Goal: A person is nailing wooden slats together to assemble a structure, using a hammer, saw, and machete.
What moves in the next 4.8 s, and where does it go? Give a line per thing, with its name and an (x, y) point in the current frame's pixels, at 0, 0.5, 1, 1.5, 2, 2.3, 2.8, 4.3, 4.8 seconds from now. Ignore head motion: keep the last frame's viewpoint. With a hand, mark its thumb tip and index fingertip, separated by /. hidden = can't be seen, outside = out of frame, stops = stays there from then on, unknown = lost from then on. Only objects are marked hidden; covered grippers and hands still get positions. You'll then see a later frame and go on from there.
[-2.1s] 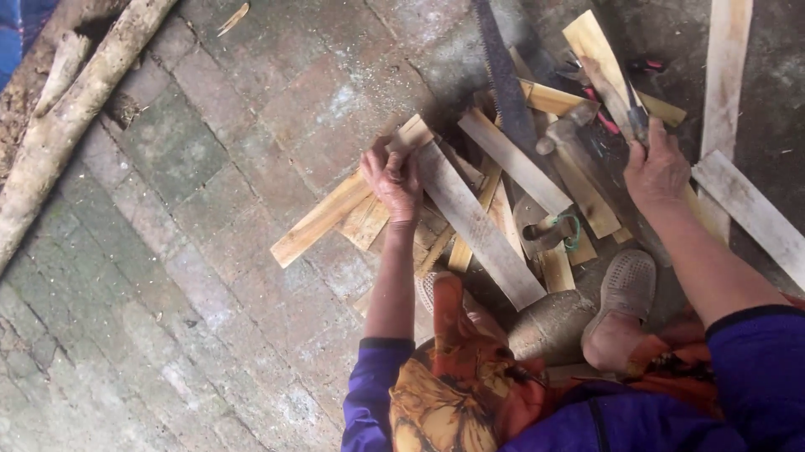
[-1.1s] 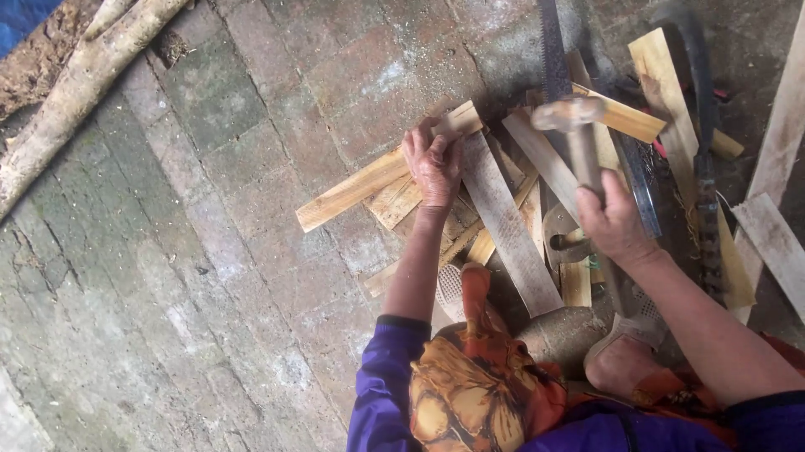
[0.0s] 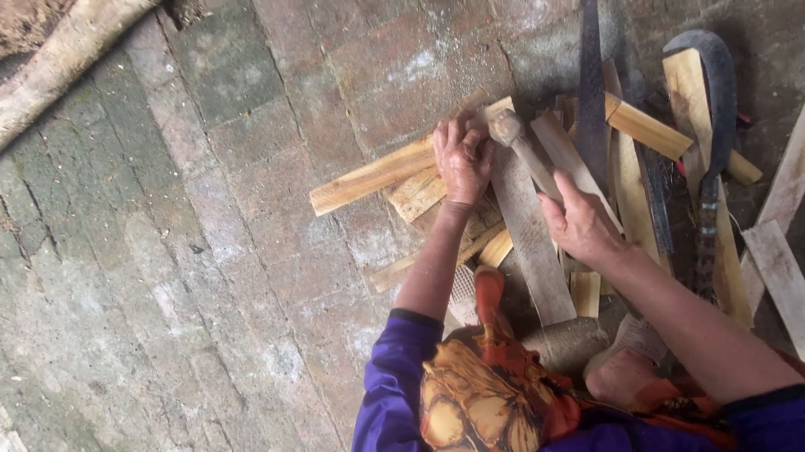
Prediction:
wooden-handled hammer: (551, 183) (553, 188) (556, 179) (557, 181) (555, 177) (548, 183) (549, 187) (554, 176) (540, 160)
left hand: (489, 138)/(484, 137) (466, 122)/(476, 95) (476, 134)/(477, 121) (492, 133)/(489, 126) (492, 131)/(490, 127) (491, 132)/(486, 128) (492, 132)/(488, 130) (482, 132)/(472, 106) (481, 131)/(472, 107)
right hand: (541, 197)/(548, 173) (547, 205)/(551, 178) (557, 189)/(558, 177) (550, 192)/(555, 166) (545, 189)/(552, 165) (545, 194)/(549, 170) (540, 199)/(549, 174) (551, 185)/(556, 187) (541, 170)/(544, 171)

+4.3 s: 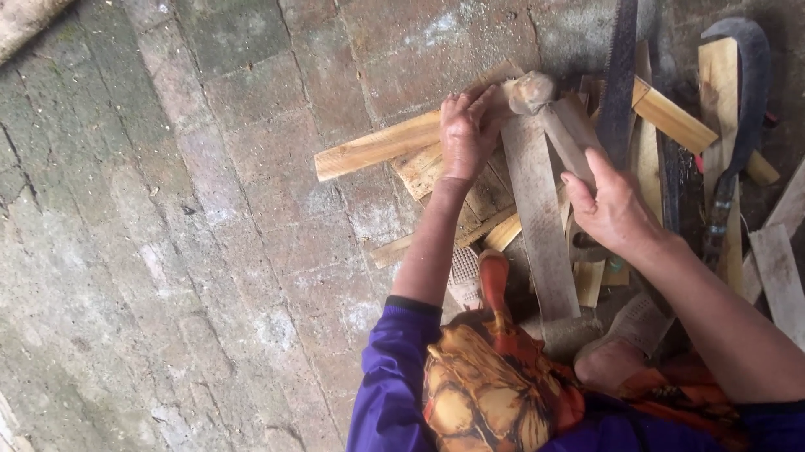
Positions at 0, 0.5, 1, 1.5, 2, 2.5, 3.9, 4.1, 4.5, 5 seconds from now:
wooden-handled hammer: (581, 166) (571, 148) (579, 148) (576, 151) (586, 153) (578, 184) (553, 116) stops
left hand: (500, 112)/(494, 83) (500, 111)/(493, 84) (501, 110)/(496, 82) (501, 113)/(497, 83) (505, 113)/(498, 83) (508, 116)/(506, 106) stops
right hand: (572, 174)/(578, 177) (564, 158)/(568, 159) (577, 158)/(582, 158) (573, 162)/(579, 161) (575, 166)/(580, 167) (540, 189)/(570, 175) (531, 105)/(541, 105) stops

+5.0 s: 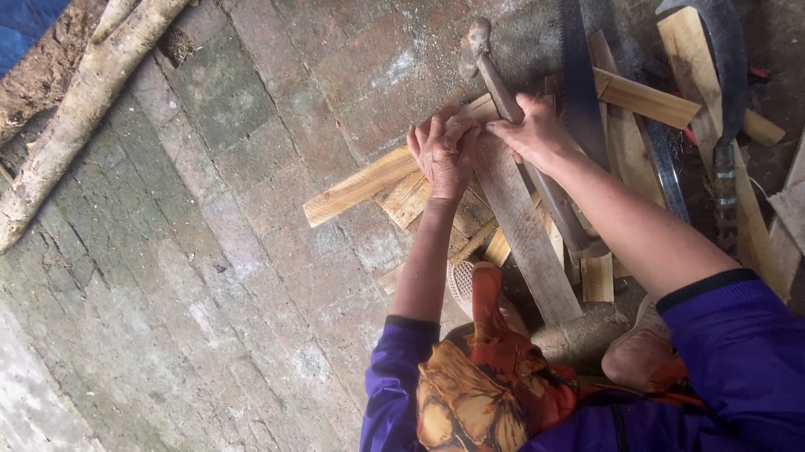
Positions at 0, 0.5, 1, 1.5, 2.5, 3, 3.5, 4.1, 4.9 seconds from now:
wooden-handled hammer: (519, 129) (528, 130) (544, 187) (549, 178) (556, 177) (555, 179) (545, 192) stops
right hand: (496, 121)/(508, 118) (512, 118)/(520, 120) (532, 192)/(539, 169) (535, 185)/(541, 155) (538, 190)/(548, 160) (534, 189)/(547, 172) (526, 202)/(538, 172) (534, 204)/(538, 173) (532, 200)/(534, 167)

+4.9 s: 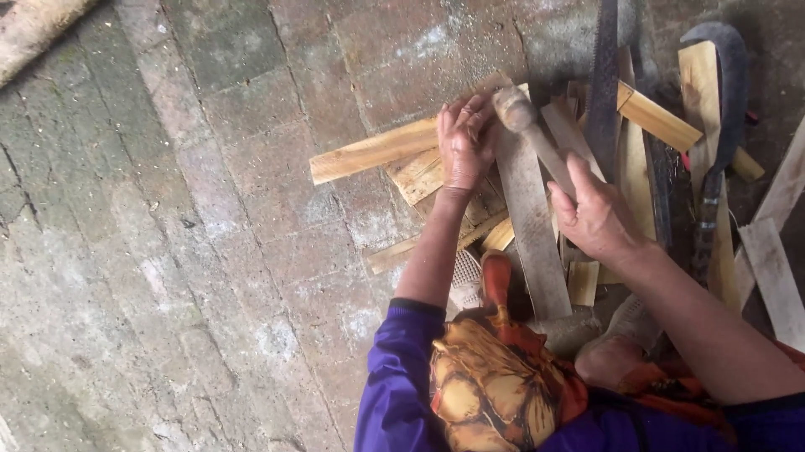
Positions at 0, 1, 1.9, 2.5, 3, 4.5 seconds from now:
wooden-handled hammer: (566, 181) (598, 187) (597, 208) (622, 192) (602, 209) (647, 189)
wide pale grey wooden slat: (532, 222) (532, 222) (538, 209) (560, 204) (539, 206) (574, 182)
left hand: (499, 121)/(494, 104) (502, 114)/(504, 72) (505, 122)/(496, 82) (499, 115)/(499, 79) (506, 120)/(496, 83) (499, 99)/(489, 79)
right hand: (554, 185)/(563, 151) (579, 193)/(590, 175) (555, 222)/(574, 212) (584, 206)/(595, 188) (568, 209)/(578, 218) (569, 208)/(581, 149)

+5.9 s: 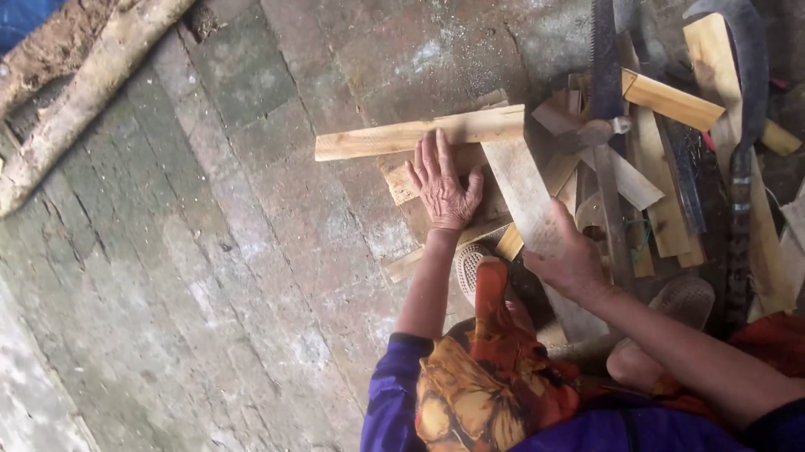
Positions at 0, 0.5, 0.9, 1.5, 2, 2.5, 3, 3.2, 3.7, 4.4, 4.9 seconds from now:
wooden-handled hammer: (610, 203) (610, 203) (610, 203) (610, 203) (603, 205) (565, 201) (402, 200) (406, 191) (392, 202) (441, 194) (441, 193)
long yellow wooden slat: (420, 134) (402, 160) (404, 158) (404, 155) (401, 151) (392, 157) stops
wide pale grey wooden slat: (540, 230) (515, 224) (512, 215) (510, 224) stops
left hand: (481, 171)/(442, 132) (466, 143)/(448, 111) (463, 141)/(445, 111) (468, 138)/(446, 106) (490, 151)/(438, 100) (481, 156)/(427, 107) (482, 153)/(421, 108) (483, 154)/(423, 107) (490, 152)/(429, 107) stops
right hand: (517, 259)/(547, 199) (510, 245)/(531, 190) (505, 245)/(529, 187) (573, 202)/(599, 161) (584, 189)/(608, 168) (574, 185)/(589, 168) (482, 159)/(449, 140) (471, 154)/(478, 149) (465, 157)/(447, 130) (510, 155)/(490, 132) (513, 159)/(500, 131)

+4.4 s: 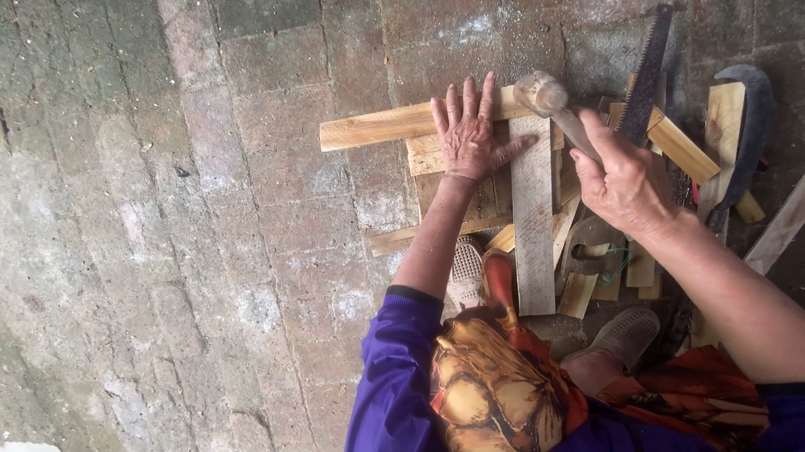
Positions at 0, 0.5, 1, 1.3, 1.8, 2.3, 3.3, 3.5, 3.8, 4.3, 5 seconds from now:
wooden-handled hammer: (591, 151) (604, 149) (606, 156) (585, 157) (612, 159) (612, 147) (589, 160) (600, 166) (604, 160) (589, 169) (648, 207)
right hand: (582, 145)/(578, 113) (589, 148)/(591, 115) (593, 145)/(592, 121) (576, 153)/(573, 124) (591, 156)/(604, 121) (588, 153)/(600, 118) (574, 156)/(580, 130) (579, 159)/(587, 144) (586, 156)/(592, 131) (563, 166)/(571, 130) (607, 198)/(628, 178)

